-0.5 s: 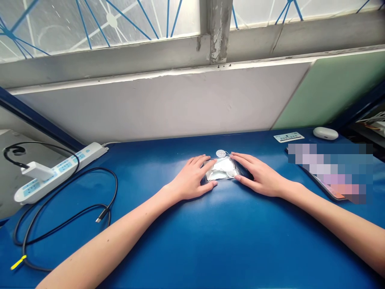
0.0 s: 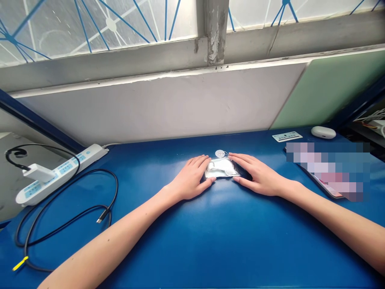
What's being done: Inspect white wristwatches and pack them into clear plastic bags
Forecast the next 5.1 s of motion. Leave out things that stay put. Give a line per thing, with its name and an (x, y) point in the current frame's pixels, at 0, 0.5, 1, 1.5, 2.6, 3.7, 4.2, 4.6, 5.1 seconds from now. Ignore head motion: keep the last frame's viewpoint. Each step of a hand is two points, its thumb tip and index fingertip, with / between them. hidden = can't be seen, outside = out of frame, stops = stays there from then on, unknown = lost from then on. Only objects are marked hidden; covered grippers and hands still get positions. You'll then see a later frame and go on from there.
left hand: (215, 179)/(214, 161) (209, 171)/(213, 163) (210, 178)/(213, 153) (212, 180)/(212, 158) (214, 179)/(212, 160) (212, 181)/(212, 161) (216, 184)/(210, 163) stops
right hand: (236, 180)/(227, 159) (237, 174)/(227, 162) (239, 168)/(232, 161) (235, 174)/(232, 151) (235, 172)/(229, 157) (236, 178)/(227, 159) (236, 181)/(228, 159) (231, 179)/(226, 160) (235, 172)/(225, 164)

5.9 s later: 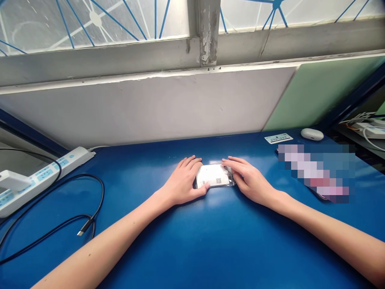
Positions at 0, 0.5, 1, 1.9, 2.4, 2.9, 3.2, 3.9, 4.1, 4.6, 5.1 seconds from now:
right hand: (235, 172)/(221, 165) (232, 171)/(225, 169) (230, 175)/(225, 167) (229, 180)/(224, 175) (229, 178)/(226, 176) (229, 177)/(225, 174) (230, 177)/(225, 174) (232, 174)/(228, 170) (233, 176)/(229, 169) (229, 178)/(225, 169) (230, 178)/(227, 170)

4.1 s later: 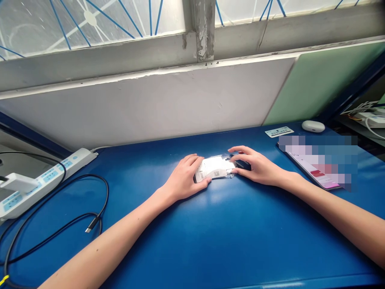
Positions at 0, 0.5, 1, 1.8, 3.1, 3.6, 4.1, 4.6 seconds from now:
white wristwatch: hidden hidden hidden (231, 165) (232, 166) (234, 166) (229, 162) (230, 149)
right hand: (234, 171)/(230, 164) (230, 173)/(226, 164) (231, 172)/(228, 165) (232, 173)/(224, 162) (232, 172)/(227, 165) (231, 175)/(226, 164) (234, 166)/(226, 160) (239, 154)/(235, 149)

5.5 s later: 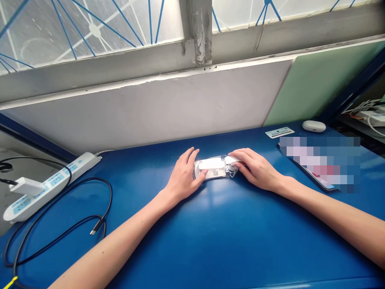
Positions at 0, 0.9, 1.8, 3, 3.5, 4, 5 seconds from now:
clear plastic bag with white label: (212, 169) (202, 165) stops
white wristwatch: (227, 161) (214, 145) (212, 147) (210, 149) (210, 148) (214, 150) (230, 128)
left hand: (205, 170)/(199, 151) (206, 157)/(210, 163) (221, 161)/(230, 171) (218, 164)/(228, 177) (220, 164)/(226, 173) (222, 167)/(226, 168) (232, 186)/(231, 160)
right hand: (237, 164)/(229, 157) (200, 151)/(205, 147) (208, 136)/(196, 141) (210, 136)/(196, 140) (213, 134)/(195, 141) (210, 130)/(201, 139) (233, 112)/(221, 116)

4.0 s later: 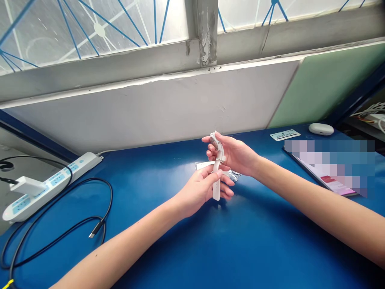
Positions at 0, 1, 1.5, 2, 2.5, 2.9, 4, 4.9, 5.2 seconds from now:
white wristwatch: (218, 153) (235, 129) (221, 141) (223, 135) (211, 155) (212, 159) (219, 166) (215, 161) (217, 161)
left hand: (227, 170)/(230, 171) (238, 191)/(236, 163) (224, 174)/(219, 157) (219, 175)/(214, 167) (223, 169)/(226, 183) (224, 169)/(229, 176) (227, 176)/(233, 182) (221, 169)/(226, 178) (225, 173)/(233, 181)
right hand: (214, 132)/(205, 141) (238, 113)/(226, 117) (218, 129)/(215, 135) (219, 127)/(220, 126) (207, 144)/(208, 147) (205, 151)/(201, 154) (208, 145)/(196, 150) (204, 153)/(195, 150) (206, 161)/(196, 154)

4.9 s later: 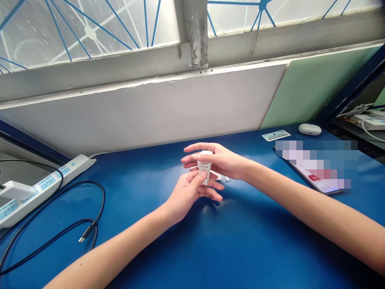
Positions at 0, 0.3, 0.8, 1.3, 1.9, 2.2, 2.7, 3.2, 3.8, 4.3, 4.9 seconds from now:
white wristwatch: (205, 163) (207, 163) (208, 159) (207, 159) (198, 158) (215, 173) (233, 161) (227, 166) (225, 170) (221, 171) hidden
left hand: (210, 170)/(217, 179) (214, 174)/(223, 181) (217, 171)/(221, 180) (213, 169)/(220, 177) (199, 166)/(201, 159) (210, 181)/(215, 166) (209, 178)/(205, 158) (210, 183)/(206, 164) (210, 185)/(208, 166) (210, 185)/(209, 166) (211, 190)/(213, 167)
right hand: (194, 155)/(186, 152) (195, 162)/(186, 156) (200, 139)/(188, 148) (204, 134)/(190, 144) (208, 151)/(200, 148) (227, 176)/(222, 167) (241, 159)/(239, 156) (238, 166)/(233, 164) (232, 176)/(223, 173) (237, 178)/(221, 162) (238, 169)/(229, 161)

